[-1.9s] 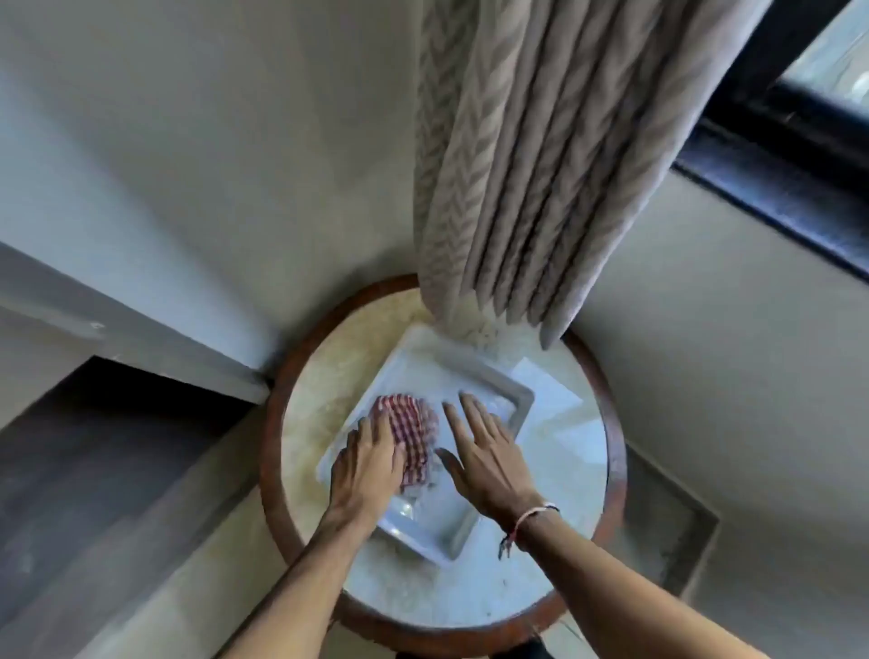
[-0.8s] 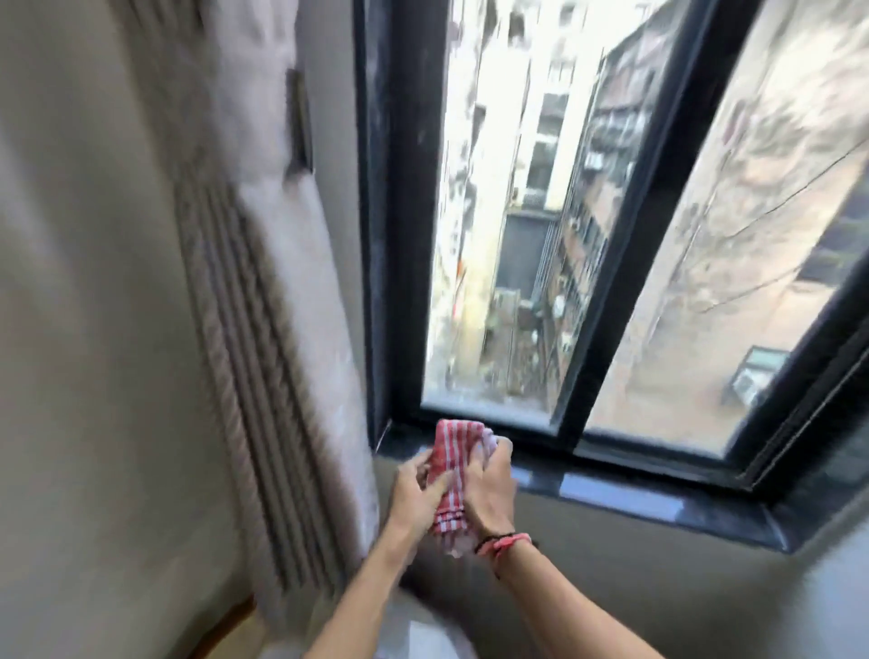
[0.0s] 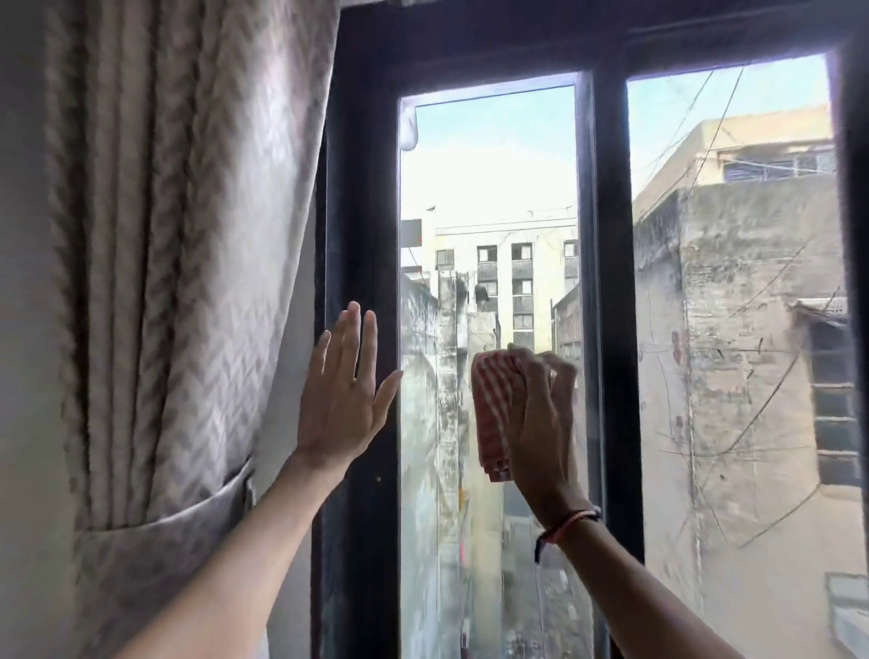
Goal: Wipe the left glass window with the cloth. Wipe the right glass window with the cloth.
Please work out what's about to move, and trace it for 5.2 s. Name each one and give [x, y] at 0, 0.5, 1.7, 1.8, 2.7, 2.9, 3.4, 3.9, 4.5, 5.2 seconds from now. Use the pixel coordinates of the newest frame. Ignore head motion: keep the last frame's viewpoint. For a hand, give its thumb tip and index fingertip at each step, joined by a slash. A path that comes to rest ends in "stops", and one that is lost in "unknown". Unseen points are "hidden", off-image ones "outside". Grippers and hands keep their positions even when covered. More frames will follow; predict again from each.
red and white checked cloth: [500, 412] [510, 386] [515, 363] [528, 421] [530, 389] [537, 340] [522, 397] [515, 371] [511, 462] [734, 394]
left hand: [397, 368]/[364, 319] [414, 366]/[390, 321] [406, 364]/[390, 322] [408, 368]/[391, 326] [410, 371]/[396, 328] [408, 367]/[394, 325] [407, 368]/[393, 327] [405, 368]/[392, 327] [400, 370]/[388, 327] [568, 369]/[547, 316]
right hand: [510, 385]/[512, 354] [523, 366]/[528, 327] [473, 354]/[483, 305] [485, 420]/[478, 372] [511, 364]/[506, 324] [521, 312]/[519, 288] [497, 391]/[479, 359] [482, 378]/[463, 332] [474, 478]/[452, 430] [720, 369]/[719, 319]

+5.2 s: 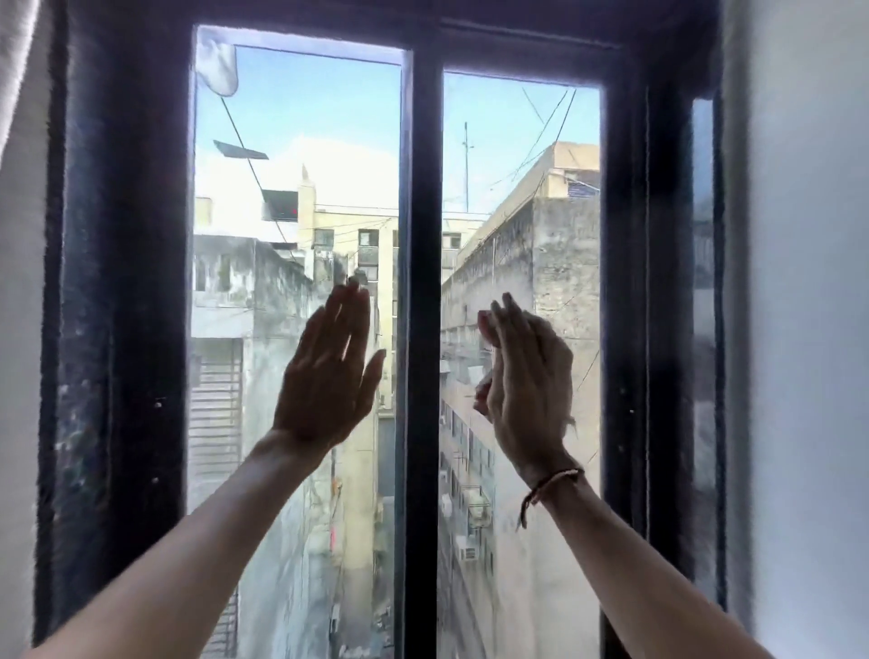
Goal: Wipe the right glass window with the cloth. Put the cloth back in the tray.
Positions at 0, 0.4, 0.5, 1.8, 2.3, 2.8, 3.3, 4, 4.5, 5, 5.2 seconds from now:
red and white checked cloth: [505, 370] [567, 344] [564, 330] [555, 381] [560, 432] [570, 438] [566, 410] [545, 258] [521, 428] [382, 497] outside
left hand: [372, 347]/[354, 293] [441, 342]/[427, 296] [441, 342]/[430, 295] [433, 342]/[430, 296] [435, 347]/[431, 300] [432, 349]/[427, 303] [430, 351]/[428, 303] [433, 352]/[427, 305] [439, 369]/[436, 328] [358, 485]/[341, 464] [193, 656]/[167, 658]
right hand: [500, 348]/[501, 303] [566, 327]/[587, 288] [559, 307]/[588, 274] [543, 365]/[541, 325] [549, 419]/[547, 400] [553, 424]/[546, 395] [554, 398]/[546, 369] [536, 260]/[548, 226] [516, 429]/[503, 390] [378, 425]/[340, 465] [275, 562]/[202, 636]

